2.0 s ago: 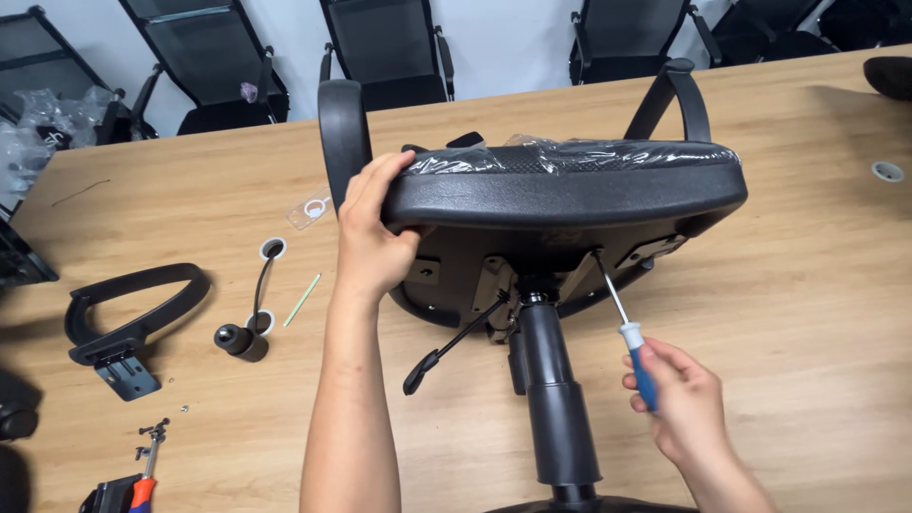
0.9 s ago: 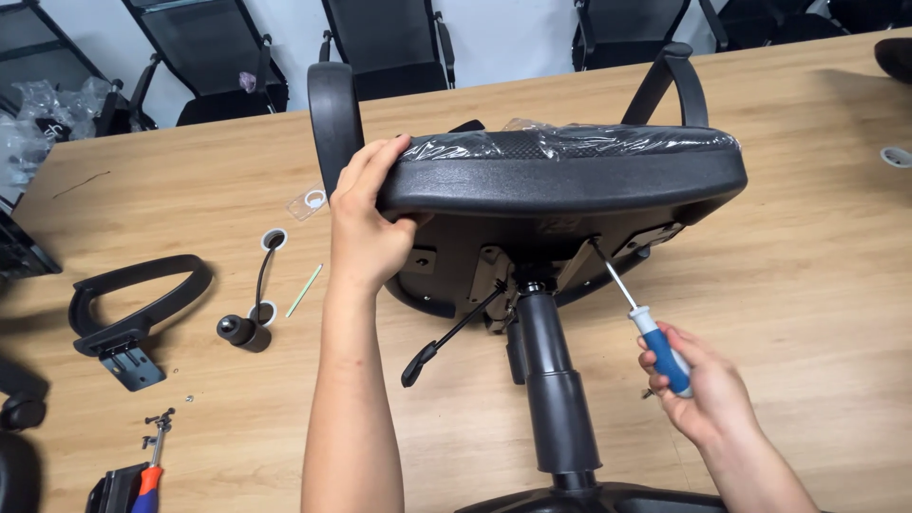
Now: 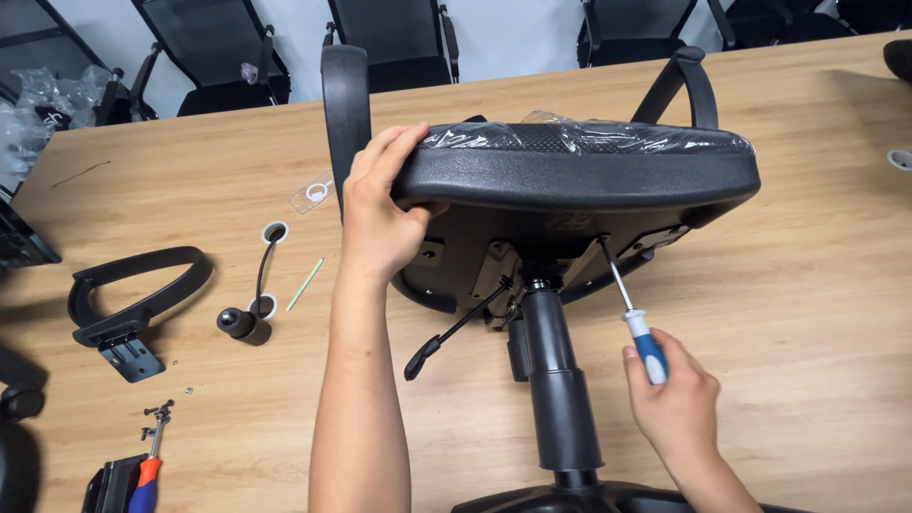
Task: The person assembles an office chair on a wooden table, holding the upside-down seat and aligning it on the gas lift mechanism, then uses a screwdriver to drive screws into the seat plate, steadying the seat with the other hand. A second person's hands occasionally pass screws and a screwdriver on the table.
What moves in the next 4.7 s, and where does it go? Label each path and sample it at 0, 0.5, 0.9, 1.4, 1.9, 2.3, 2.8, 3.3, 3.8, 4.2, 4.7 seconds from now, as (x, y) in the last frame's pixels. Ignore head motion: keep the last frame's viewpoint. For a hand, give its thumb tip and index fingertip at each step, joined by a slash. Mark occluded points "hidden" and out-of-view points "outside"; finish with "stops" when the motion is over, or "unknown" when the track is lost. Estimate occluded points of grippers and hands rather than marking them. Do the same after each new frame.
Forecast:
blue and grey screwdriver: (634, 318) (638, 318) (635, 314) (670, 337) (644, 344) (654, 358) (632, 398) (639, 395) (618, 389) (637, 302) (538, 288)
left hand: (435, 207)/(425, 126) (434, 210)/(420, 131) (432, 205)/(416, 126) (429, 204)/(416, 124) (433, 198)/(426, 121) (425, 200)/(429, 125) (431, 201)/(428, 127) (427, 207)/(422, 132) (423, 207)/(419, 136) (420, 208)/(418, 133) (420, 213)/(409, 137)
right hand: (624, 353)/(634, 340) (643, 335)/(625, 335) (654, 329)/(626, 332) (673, 352)/(668, 364) (658, 368)/(665, 356) (670, 370)/(664, 361) (647, 399)/(636, 395) (666, 409)/(648, 394) (640, 384)/(635, 380) (658, 320)/(644, 307) (542, 308)/(545, 295)

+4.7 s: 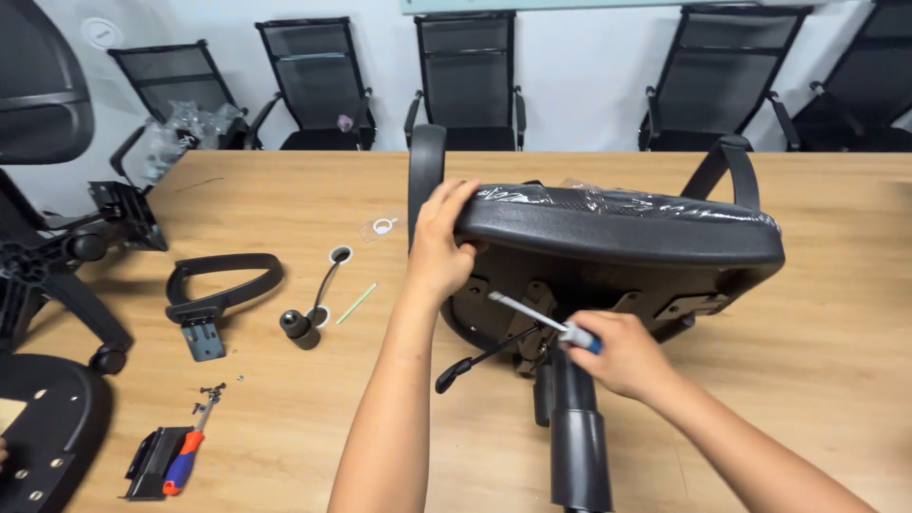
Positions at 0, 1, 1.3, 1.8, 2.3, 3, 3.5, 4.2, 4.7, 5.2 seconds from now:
blue and grey screwdriver: (567, 331) (539, 294) (550, 289) (549, 294) (542, 298) (540, 298) (543, 291) (551, 293) (545, 300) (561, 287)
black office chair with plastic-wrapped seat: (579, 289) (571, 281) (576, 280) (579, 281) (576, 276) (580, 274) (580, 278) (578, 273) (579, 268) (585, 268)
left hand: (472, 245)/(474, 181) (476, 240)/(477, 179) (482, 241)/(475, 178) (489, 248)/(447, 179) (483, 234)/(460, 185) (483, 236)/(450, 188) (478, 244)/(444, 197) (483, 234)/(454, 185) (491, 226)/(454, 171) (489, 230)/(455, 181)
right hand: (569, 350)/(573, 339) (547, 309)/(545, 289) (546, 296)/(555, 288) (550, 300)/(551, 288) (551, 302)/(547, 289) (547, 304)/(543, 291) (547, 298)/(549, 287) (542, 289)/(547, 288) (546, 288)/(547, 286) (546, 285)/(555, 285)

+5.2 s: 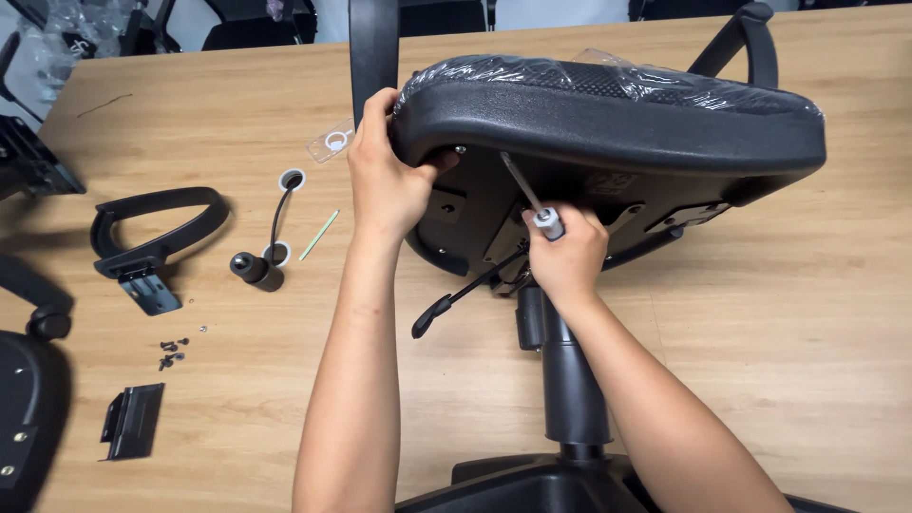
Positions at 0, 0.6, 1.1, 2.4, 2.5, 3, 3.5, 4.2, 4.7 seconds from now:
blue and grey screwdriver: (543, 215) (534, 219) (536, 219) (522, 308) (525, 314) (528, 307) (524, 308) stops
right hand: (525, 214)/(536, 212) (527, 214)/(534, 209) (523, 213)/(532, 209) (520, 327)/(516, 307) (526, 328)/(518, 309) (536, 321)/(522, 305) (531, 322)/(515, 307) (537, 310)/(519, 316) (531, 301)/(511, 311)

